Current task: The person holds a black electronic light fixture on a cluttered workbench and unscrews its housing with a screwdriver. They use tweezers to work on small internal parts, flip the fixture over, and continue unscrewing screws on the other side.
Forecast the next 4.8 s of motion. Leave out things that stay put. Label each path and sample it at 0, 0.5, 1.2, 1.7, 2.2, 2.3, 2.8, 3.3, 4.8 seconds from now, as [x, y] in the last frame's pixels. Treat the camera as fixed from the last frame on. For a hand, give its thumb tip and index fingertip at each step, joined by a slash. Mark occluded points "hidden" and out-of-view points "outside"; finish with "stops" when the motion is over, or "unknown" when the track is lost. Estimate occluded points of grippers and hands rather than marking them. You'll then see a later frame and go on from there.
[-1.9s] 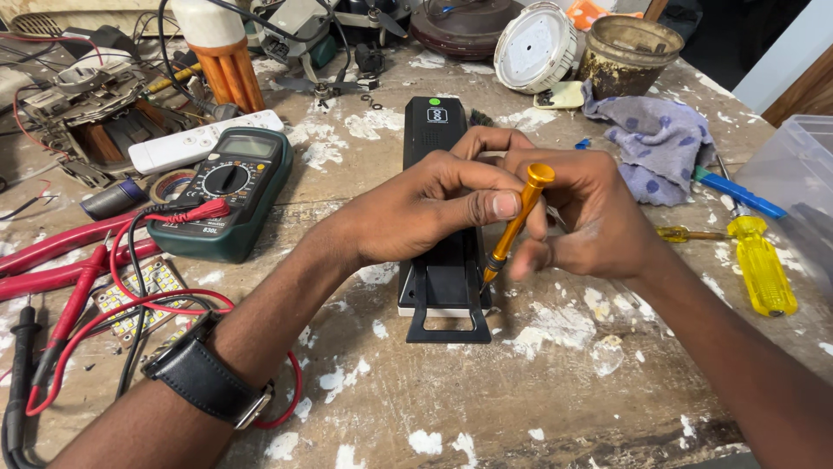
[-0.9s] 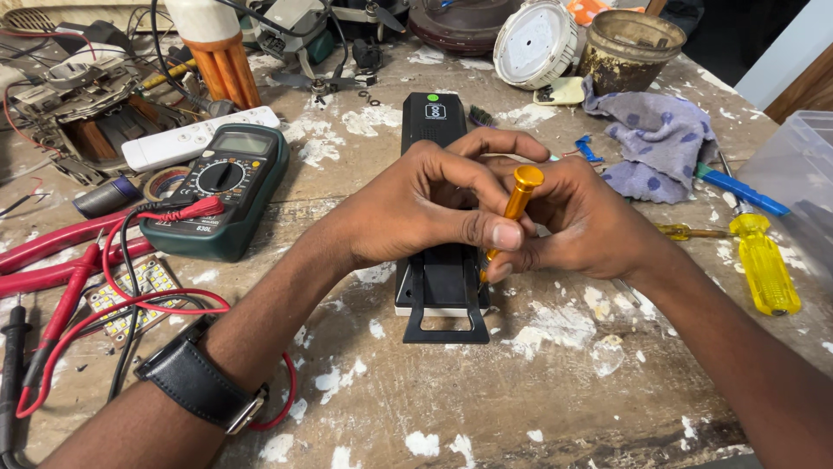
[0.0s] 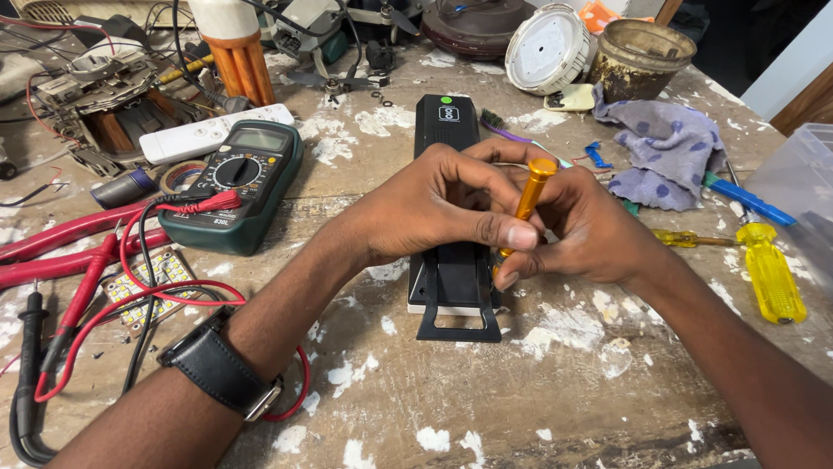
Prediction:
gold precision screwdriver: [521, 218] [528, 231] [519, 229] [519, 228] [519, 228] [520, 228] [520, 226] [519, 223] [540, 225]
left hand: [522, 246]/[534, 230] [522, 238]/[537, 243] [511, 240]/[521, 239] [515, 247]/[510, 244] [514, 253]/[505, 238] [512, 254]/[504, 238] [512, 253]/[507, 239] [520, 245]/[532, 230] [511, 292]/[527, 259]
right hand: [505, 274]/[505, 240] [513, 277]/[500, 249] [513, 275]/[499, 260] [506, 273]/[511, 272] [503, 284]/[503, 266] [504, 283]/[502, 263] [504, 284]/[506, 261] [518, 275]/[555, 241] [536, 237]/[535, 232]

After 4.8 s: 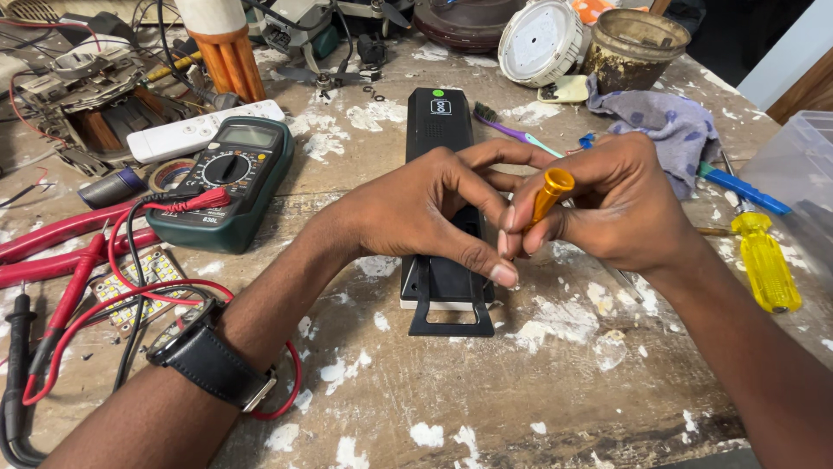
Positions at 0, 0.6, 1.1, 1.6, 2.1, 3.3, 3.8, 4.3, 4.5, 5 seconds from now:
gold precision screwdriver: [531, 218] [527, 221] [532, 223] [530, 220] [568, 180] [684, 228] [686, 238] [686, 238] [689, 241] [690, 218]
left hand: [501, 285]/[517, 252] [501, 293]/[496, 260] [507, 286]/[495, 267] [507, 288]/[500, 264] [506, 296]/[517, 253] [540, 248]/[538, 236] [541, 246]/[532, 239] [520, 243]/[501, 213] [519, 254]/[492, 195] [496, 247]/[455, 138]
right hand: [527, 230]/[526, 224] [524, 223]/[516, 220] [524, 234]/[522, 225] [522, 232]/[518, 218] [579, 173]/[565, 163] [652, 256]/[646, 223] [665, 265]/[658, 234] [669, 266]/[660, 234] [672, 261]/[661, 234] [659, 236]/[662, 211]

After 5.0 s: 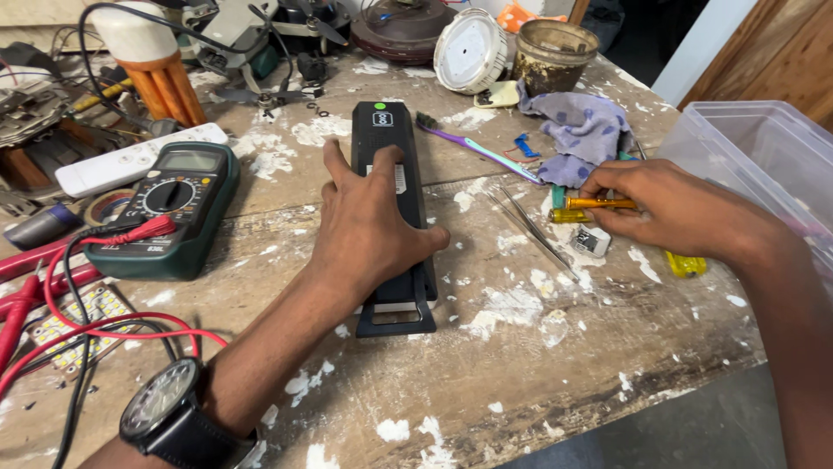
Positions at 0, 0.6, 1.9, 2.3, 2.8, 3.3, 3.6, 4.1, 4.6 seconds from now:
black rectangular light fixture: [389, 211] [344, 195] [393, 196] [388, 194] [395, 203] stops
gold precision screwdriver: [607, 203] [568, 166] [534, 154] [516, 187] [505, 203] [496, 211] [476, 217] [425, 253] [432, 240]
left hand: [440, 246]/[393, 149] [376, 224]/[348, 129] [373, 248]/[435, 158] [354, 222]/[429, 166] [354, 216]/[428, 177] [393, 220]/[420, 175] [419, 250]/[428, 190] [406, 253]/[425, 187] [410, 246]/[426, 193]
right hand: [583, 221]/[585, 199] [548, 186]/[546, 163] [517, 165]/[507, 150] [496, 199]/[481, 184] [484, 214]/[472, 195] [478, 222]/[465, 205] [453, 235]/[435, 220] [425, 281]/[396, 277] [442, 255]/[407, 257]

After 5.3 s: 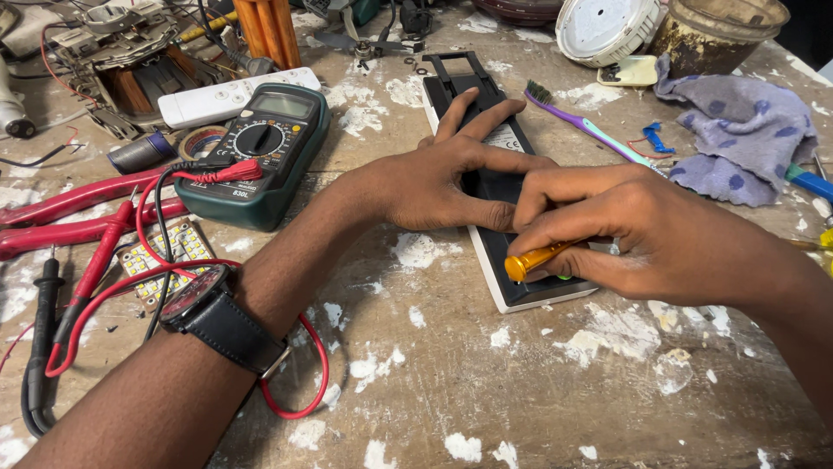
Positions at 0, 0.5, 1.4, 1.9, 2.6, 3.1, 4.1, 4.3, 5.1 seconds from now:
gold precision screwdriver: [548, 251] [549, 257] [657, 145] [570, 189] [559, 198] [562, 208] [558, 218] stops
left hand: [512, 237]/[538, 172] [512, 238]/[537, 171] [525, 239]/[547, 175] [515, 239]/[541, 168] [511, 239]/[538, 169] [512, 237]/[540, 171] [518, 230]/[546, 166] [539, 120]/[542, 99] [591, 216]/[566, 209]
right hand: [558, 276]/[518, 260] [566, 278]/[521, 259] [662, 183]/[613, 187] [557, 195]/[551, 186] [548, 211]/[537, 206] [544, 232]/[538, 211] [542, 263]/[544, 234] [541, 268]/[542, 233] [559, 212]/[553, 199]

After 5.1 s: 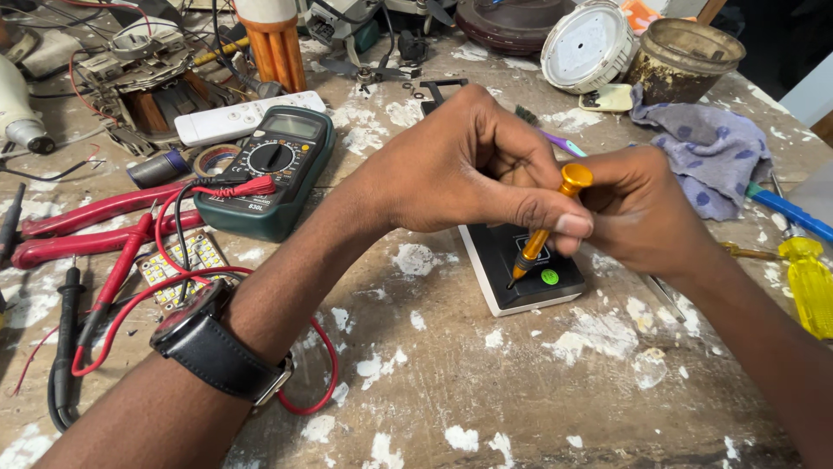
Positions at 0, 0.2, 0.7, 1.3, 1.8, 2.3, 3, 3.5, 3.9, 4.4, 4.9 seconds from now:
gold precision screwdriver: [545, 227] [544, 224] [556, 236] [565, 237] [557, 229] [550, 227] [553, 229] [551, 233] [553, 229] [556, 235] [556, 239]
left hand: [570, 226]/[549, 220] [563, 215]/[557, 226] [563, 239]/[572, 218] [569, 234]/[578, 229] [561, 229]/[570, 228] [557, 226]/[557, 223] [556, 230]/[551, 235] [550, 239]/[554, 226] [554, 234]/[555, 240] [556, 244]/[557, 231] [556, 246]/[558, 230]
right hand: [545, 224]/[539, 213] [544, 252]/[526, 238] [541, 279]/[538, 256] [549, 273]/[539, 257] [545, 265]/[541, 256] [536, 262]/[529, 256] [541, 265]/[528, 252] [532, 276]/[526, 258] [540, 263]/[537, 263] [536, 265]/[516, 244] [537, 268]/[524, 253]

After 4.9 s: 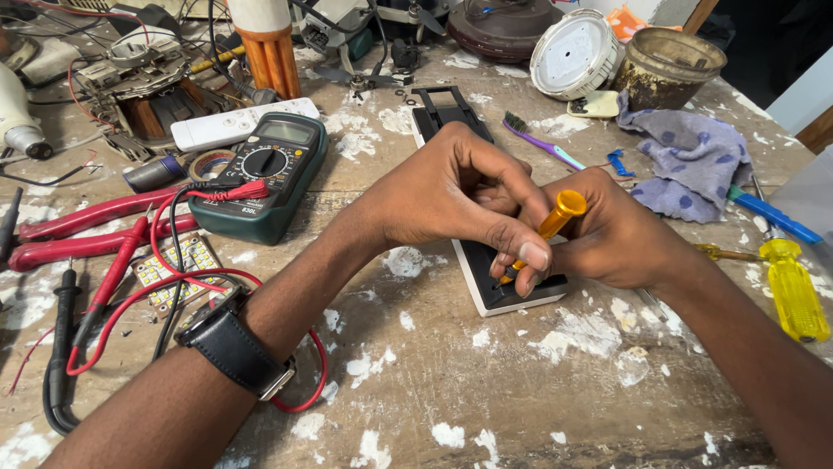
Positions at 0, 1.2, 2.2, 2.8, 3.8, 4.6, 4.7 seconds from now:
gold precision screwdriver: [536, 240] [531, 233] [532, 230] [558, 205] [529, 161] [534, 152] [550, 141]
left hand: [533, 246]/[537, 231] [532, 233]/[527, 236] [523, 239]/[524, 230] [526, 166]/[509, 207] [499, 189]/[487, 151] [494, 178]/[491, 151] [510, 181]/[504, 149]
right hand: [519, 268]/[508, 254] [520, 259]/[528, 267] [517, 258]/[520, 260] [549, 235]/[526, 230] [527, 178]/[527, 194] [527, 171]/[517, 179] [539, 159]/[526, 154]

